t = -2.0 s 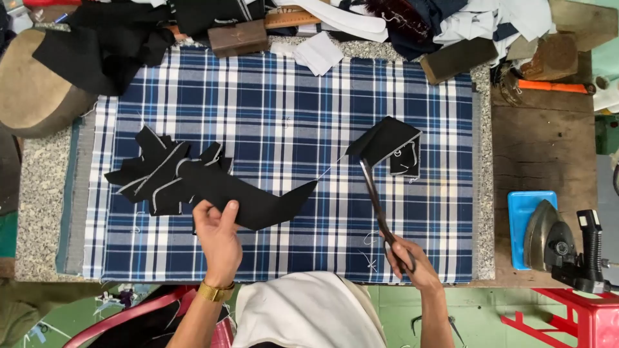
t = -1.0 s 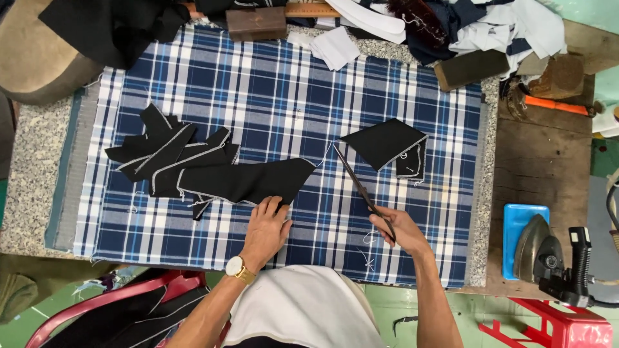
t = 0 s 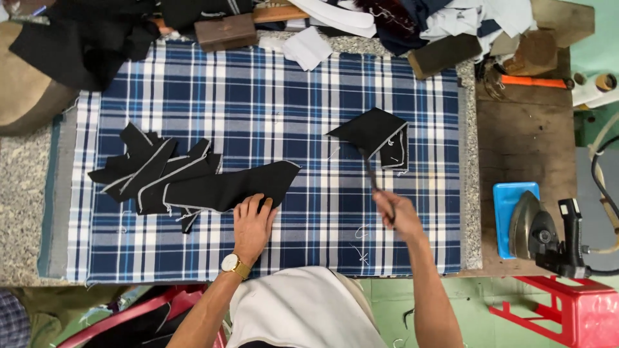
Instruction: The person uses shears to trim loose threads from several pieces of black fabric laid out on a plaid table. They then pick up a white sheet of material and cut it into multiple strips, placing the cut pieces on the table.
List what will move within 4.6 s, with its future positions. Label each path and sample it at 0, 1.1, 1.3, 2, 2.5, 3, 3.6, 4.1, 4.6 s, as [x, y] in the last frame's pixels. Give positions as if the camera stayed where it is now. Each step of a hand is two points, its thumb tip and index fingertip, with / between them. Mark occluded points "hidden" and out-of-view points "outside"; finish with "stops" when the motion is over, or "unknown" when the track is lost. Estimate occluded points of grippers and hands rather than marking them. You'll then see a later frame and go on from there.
large metal shears: [373, 182] [395, 223] [381, 221] [352, 203] [321, 185] [307, 184] [384, 196] [421, 224] [399, 255]
black fabric panel with chalk cross: [234, 188] [275, 184] [267, 190] stops
left hand: [276, 210]/[270, 199] [224, 214]/[225, 210] [218, 229]/[206, 225] [265, 219]/[263, 212] [265, 218]/[264, 211] [265, 218]/[264, 211] [186, 273]/[165, 266] [344, 156]/[334, 138] [298, 204]/[299, 192]
right hand: [375, 195]/[373, 197] [403, 243]/[397, 237] [389, 241]/[384, 235] [350, 226]/[359, 215] [330, 207]/[335, 198] [312, 209]/[320, 196] [392, 223]/[392, 212] [431, 255]/[427, 240] [406, 287]/[397, 266]

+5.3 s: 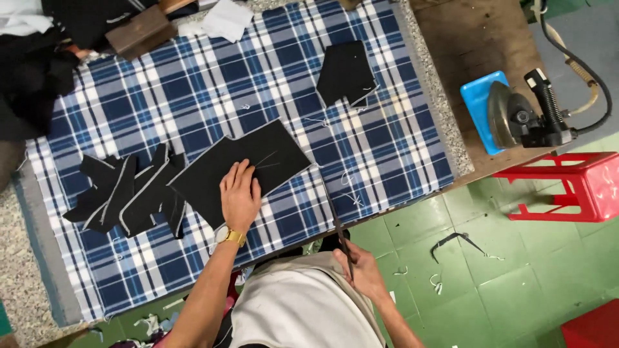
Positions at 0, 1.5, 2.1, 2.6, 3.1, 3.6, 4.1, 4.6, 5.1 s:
large metal shears: [337, 222] [468, 221] [436, 169] [418, 139] [434, 144] [451, 139] [441, 138] [428, 122] [422, 96]
plain black fabric panel: [345, 73] [345, 73] [345, 73] [345, 73] [347, 73] [378, 9] [305, 95] [326, 82] [307, 90]
left hand: [254, 179]/[254, 168] [405, 152]/[404, 146] [363, 128]/[362, 130] [363, 131]/[360, 132] [354, 95]/[348, 99] outside/[364, 9] [256, 105]/[254, 106] [287, 61]/[288, 54] [272, 87]/[271, 70]
right hand: [335, 251]/[338, 239] [466, 241]/[458, 236] [450, 191]/[434, 193] [434, 158]/[428, 147] [452, 164]/[444, 155] [463, 160]/[455, 150] [451, 157]/[445, 149] [433, 143]/[436, 136] [424, 120]/[428, 113]

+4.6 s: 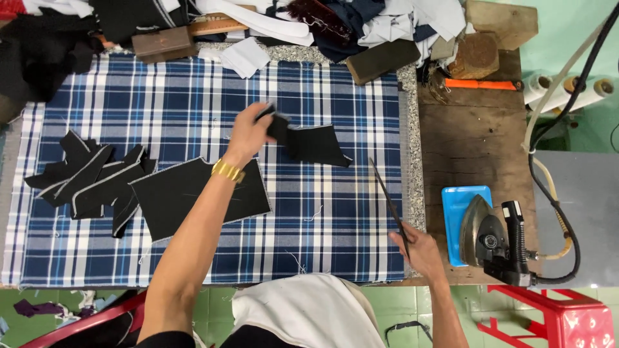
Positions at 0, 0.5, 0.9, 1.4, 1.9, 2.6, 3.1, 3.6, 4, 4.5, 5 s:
large metal shears: [392, 211] [393, 185] [396, 200] [381, 209] [358, 211] [348, 217] [326, 212] [360, 182] [376, 148] [365, 140] [370, 151]
plain black fabric panel: [308, 141] [286, 143] [289, 154] [295, 157] [294, 156] [305, 154] [313, 155] [305, 106] [281, 97] stops
left hand: [266, 115]/[272, 109] [243, 134]/[249, 119] [270, 144]/[269, 141] [298, 135]/[298, 139] [288, 128]/[286, 128] [289, 133]/[289, 139] [295, 148]/[297, 153] [290, 95]/[292, 100] [304, 176]/[305, 172] [251, 301]/[245, 311] [155, 273]/[140, 261]
right hand: [388, 234]/[398, 226] [386, 209]/[395, 202] [392, 225]/[399, 220] [384, 241]/[386, 224] [365, 242]/[366, 224] [361, 244]/[346, 229] [340, 233]/[331, 225] [357, 212]/[364, 200] [374, 177]/[384, 160] [353, 172]/[356, 162] [218, 144]/[222, 122]

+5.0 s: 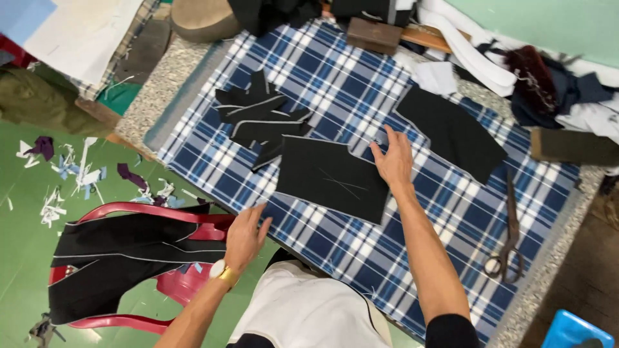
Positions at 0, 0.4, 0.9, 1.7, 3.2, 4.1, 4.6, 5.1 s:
large metal shears: [511, 232] [511, 232] [511, 232] [513, 227] [482, 238] [503, 225] stops
black fabric panel with chalk cross: [333, 178] [325, 183] [308, 190] [369, 144] [367, 149] stops
left hand: [270, 220]/[264, 204] [246, 221]/[242, 223] [279, 165]/[277, 172] [310, 177]/[311, 181] [223, 181]/[215, 185] [264, 121]/[246, 99] unknown
right hand: [373, 143]/[386, 126] [415, 168]/[415, 170] [464, 329]/[477, 326] [495, 265]/[508, 249] [460, 256]/[469, 251] outside outside outside

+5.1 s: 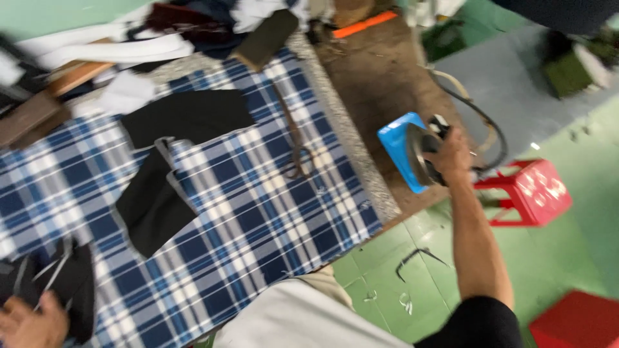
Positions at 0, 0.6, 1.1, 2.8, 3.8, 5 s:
black fabric panel with chalk cross: [154, 202] [154, 202] [153, 198] [195, 148] [174, 135] [195, 148]
bunch of small black fabric pieces: hidden [40, 281] [39, 284] [72, 177] stops
white sheet of material: hidden hidden hidden hidden [103, 238] [193, 263]
right hand: [423, 154]/[449, 133] [303, 161]/[312, 142] [160, 230]/[161, 217] [207, 147]/[212, 127] [187, 166]/[181, 135] [293, 177]/[291, 166]

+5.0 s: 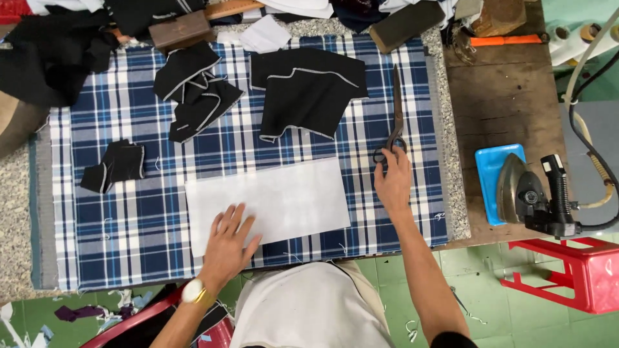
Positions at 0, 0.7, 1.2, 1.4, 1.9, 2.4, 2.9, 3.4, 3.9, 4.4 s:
large metal shears: [398, 121] [397, 187] [373, 254] [387, 237] [398, 287] [350, 289] [342, 263] [343, 260] [345, 262] [340, 244]
left hand: [260, 239]/[254, 219] [302, 218]/[298, 188] [310, 220]/[312, 194] [309, 220]/[310, 194] [310, 222]/[311, 196] [299, 222]/[298, 195] stops
right hand: [380, 164]/[382, 153] [393, 220]/[396, 198] [377, 283]/[367, 278] [389, 261]/[385, 283] [400, 315]/[383, 294] [354, 327]/[350, 307] [337, 297]/[347, 279] [339, 294]/[346, 277] [342, 294]/[345, 280] [335, 274]/[339, 266]

